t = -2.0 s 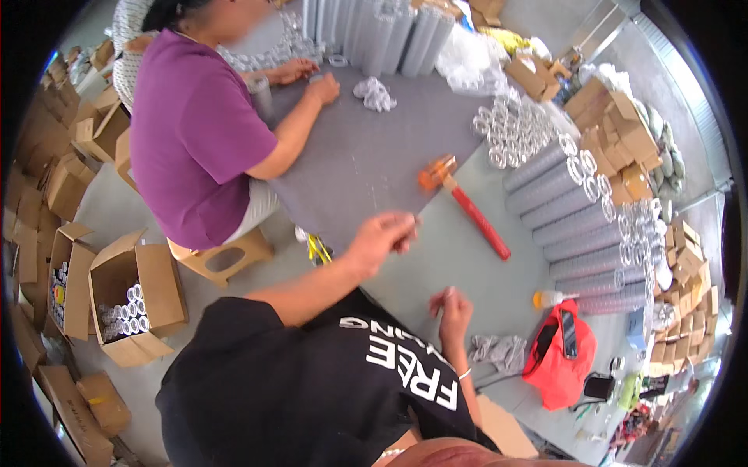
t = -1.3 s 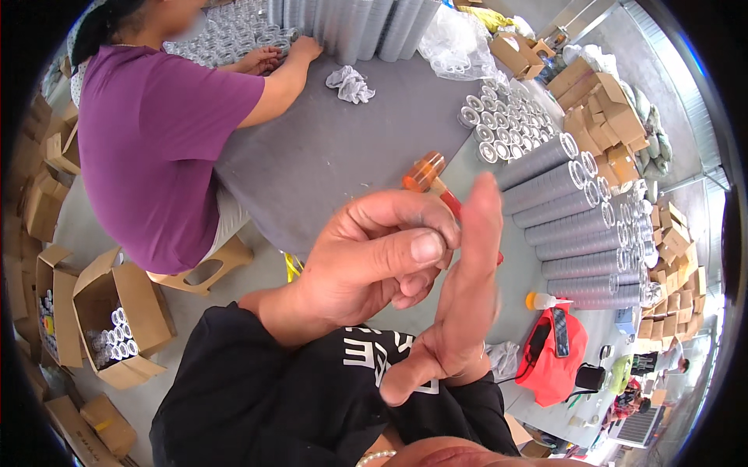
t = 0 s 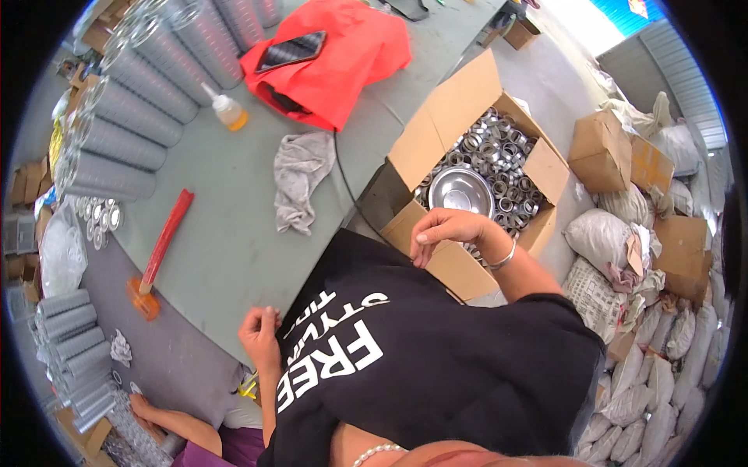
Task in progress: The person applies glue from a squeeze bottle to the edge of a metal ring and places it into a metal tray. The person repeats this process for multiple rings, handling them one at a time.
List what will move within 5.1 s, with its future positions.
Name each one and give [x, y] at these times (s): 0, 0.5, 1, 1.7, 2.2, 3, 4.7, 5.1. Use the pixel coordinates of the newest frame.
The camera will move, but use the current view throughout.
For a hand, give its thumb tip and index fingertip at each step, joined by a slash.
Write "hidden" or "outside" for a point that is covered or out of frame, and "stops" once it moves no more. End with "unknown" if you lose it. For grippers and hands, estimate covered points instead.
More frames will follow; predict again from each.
round steel bowl: [459, 194] [459, 194] [463, 193] [466, 188] [467, 178] [478, 176] [259, 266] [230, 288]
silver ring: hidden hidden hidden hidden hidden hidden [188, 256] [170, 293]
left hand: [268, 308]/[274, 316] [282, 278]/[282, 284] [369, 178]/[365, 151] [365, 182]/[364, 157] [363, 184]/[365, 157] [371, 171]/[370, 150] [179, 351]/[185, 308] [193, 348]/[198, 330]
right hand: [420, 241]/[416, 256] [467, 248]/[467, 249] [458, 237]/[460, 243] [469, 229]/[466, 229] [460, 204]/[455, 202] [468, 208]/[466, 208] [349, 247]/[339, 237] [268, 217]/[308, 228]

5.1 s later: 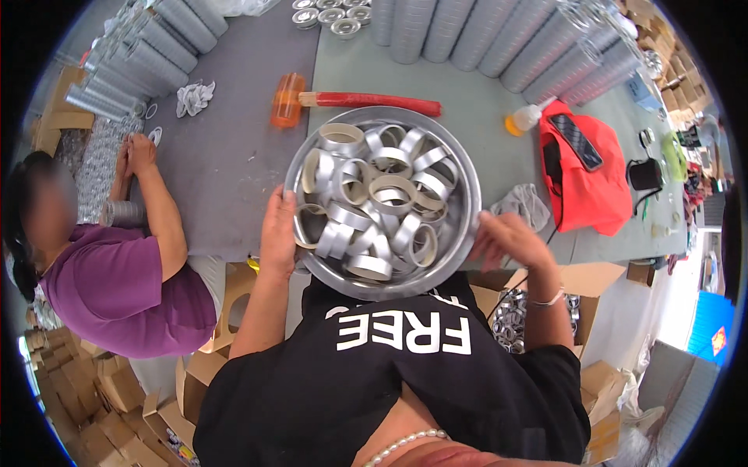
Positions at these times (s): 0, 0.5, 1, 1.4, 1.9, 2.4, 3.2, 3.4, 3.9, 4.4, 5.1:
red-handled orange mallet: [348, 100] [347, 92] [221, 115] stops
glue squeeze bottle: [524, 119] [524, 119] [533, 130] [538, 134] [524, 186] [540, 204] [479, 297] [475, 299] [494, 295] [518, 263] [509, 211]
silver ring: hidden hidden [312, 181] [316, 179] [266, 201] [285, 202] [393, 261] [393, 262] [402, 267] [410, 282] [307, 208]
left hand: [286, 193]/[299, 184] [304, 107]/[310, 83] [263, 126]/[273, 115] [330, 204]/[299, 151] [279, 212]/[255, 187] [290, 228]/[279, 179] [357, 231]/[403, 249] [364, 241]/[402, 248] [407, 311]/[394, 230] [403, 300]/[419, 269] [322, 235]/[295, 183]
right hand: [482, 214]/[479, 249] [445, 116]/[443, 108] [521, 137]/[544, 128] [536, 144]/[536, 122] [545, 205]/[521, 169] [562, 231]/[549, 166] [456, 347]/[492, 266] [457, 355]/[484, 271] [472, 340]/[495, 262] [522, 289]/[511, 222] [533, 203]/[497, 195]

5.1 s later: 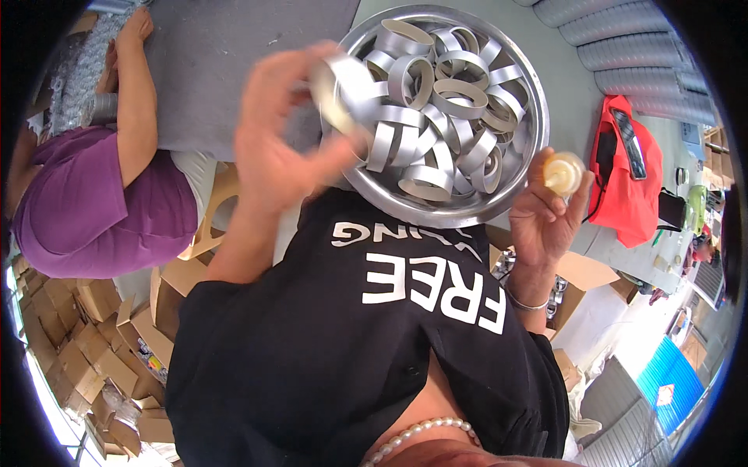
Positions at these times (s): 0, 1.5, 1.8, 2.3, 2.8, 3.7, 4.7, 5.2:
glue squeeze bottle: [563, 175] [554, 282] [537, 269] [569, 259] [579, 204] [585, 188] [581, 187] [585, 197]
silver ring: [347, 96] [252, 58] stops
silver ring: [406, 39] [448, 169] [460, 177] [492, 196] [491, 218] hidden [186, 30] [186, 30]
silver ring: hidden hidden hidden hidden hidden hidden [455, 135] [407, 136]
left hand: [361, 133]/[342, 59] [414, 133]/[453, 161] [438, 162]/[454, 160] [446, 235]/[485, 151] [452, 221]/[490, 213] [329, 59]/[325, 27] [453, 174]/[464, 107] [398, 168]/[415, 100]
right hand: [591, 178]/[562, 154] [506, 321]/[595, 274] [486, 297]/[574, 261] [535, 286]/[601, 229] [597, 210]/[576, 167] [614, 191]/[581, 168] [610, 191]/[579, 164] [620, 216]/[587, 167]

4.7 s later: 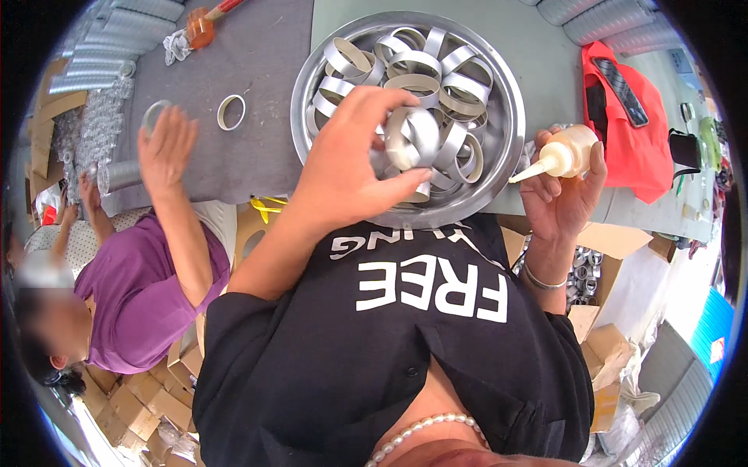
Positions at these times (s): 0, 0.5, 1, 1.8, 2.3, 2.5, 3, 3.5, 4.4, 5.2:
glue squeeze bottle: [569, 153] [574, 163] [511, 267] [547, 217] [541, 142] [572, 146] [564, 148] [557, 149] [523, 269] [538, 232]
silver ring: [411, 138] [367, 152] [403, 191] [424, 213] [360, 195] [246, 153] [220, 123] stops
silver ring: hidden hidden [326, 167] [326, 167] [326, 167] [326, 167] [332, 168] [369, 149] [394, 188] [417, 205]
left hand: [422, 175]/[416, 108] [372, 183]/[367, 116] [380, 177]/[418, 169] [411, 227]/[435, 194] [375, 208]/[343, 134] [264, 169]/[236, 133] [342, 197]/[327, 141] [391, 173]/[391, 104] [355, 149]/[416, 171] [417, 241]/[423, 162]
right hand: [603, 148]/[559, 129] [617, 172]/[568, 129] [467, 309]/[546, 252] [545, 242]/[561, 161] [577, 128]/[521, 120] [604, 138]/[557, 124] [598, 142]/[549, 123] [587, 144]/[545, 125] [477, 315]/[565, 250] [507, 265]/[559, 191]

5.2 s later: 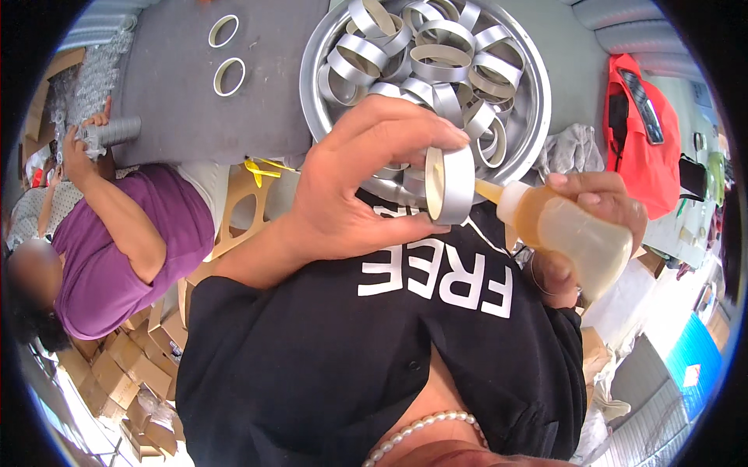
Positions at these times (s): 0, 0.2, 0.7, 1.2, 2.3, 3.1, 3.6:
glue squeeze bottle: [566, 231] [577, 204] [579, 137] [587, 146] [600, 201] [569, 225] [565, 153]
silver ring: [450, 182] [456, 197] [310, 109] [230, 93] [230, 93] hidden hidden
silver ring: hidden hidden [379, 155] [379, 155] [425, 134] [455, 174] [461, 205]
left hand: [432, 222]/[456, 136] [437, 210]/[466, 174] [345, 142]/[298, 62] [386, 183]/[363, 128] [402, 121]/[436, 107] [442, 221]/[464, 131] [448, 215]/[477, 196]
right hand: [530, 261]/[592, 194] [588, 216]/[588, 149] [612, 132]/[565, 111] [622, 146]/[577, 120] [626, 249]/[626, 156] [545, 251]/[597, 181] [592, 135]/[543, 116]

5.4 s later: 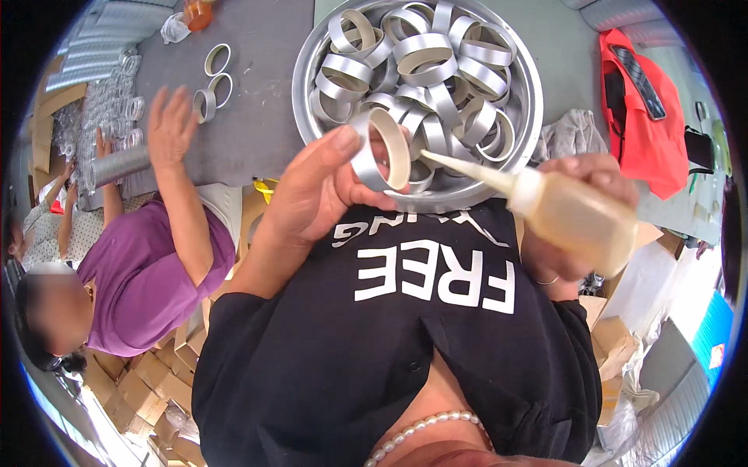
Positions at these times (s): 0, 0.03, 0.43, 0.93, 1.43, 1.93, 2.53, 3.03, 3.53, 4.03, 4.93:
glue squeeze bottle: [573, 216] [562, 227] [495, 243] [545, 196] [537, 125] [569, 129] [577, 144] [516, 247] [534, 236] [541, 146] [550, 124]
silver ring: [380, 149] [386, 154] [395, 166] [417, 183] [370, 157] [241, 106] [241, 106] [241, 106] [241, 106] [241, 106] hidden
silver ring: hidden hidden hidden hidden hidden [410, 169] [367, 168] [408, 169] [410, 173] [432, 200] [177, 167]
left hand: [355, 137]/[390, 124] [352, 134]/[398, 133] [376, 160]/[399, 132] [410, 215]/[427, 152] [369, 181]/[367, 118] [375, 181]/[346, 151] [371, 194]/[385, 139] [371, 143]/[422, 152] [409, 223]/[415, 127] [413, 221]/[446, 188] [330, 191]/[366, 173]
right hand: [584, 251]/[599, 161] [550, 276]/[594, 182] [453, 269]/[519, 224] [539, 216]/[562, 146] [569, 104]/[519, 107] [603, 118]/[554, 105] [619, 153]/[569, 112] [474, 288]/[551, 231] [493, 270]/[560, 201] [566, 128]/[518, 118] [586, 113]/[539, 105]

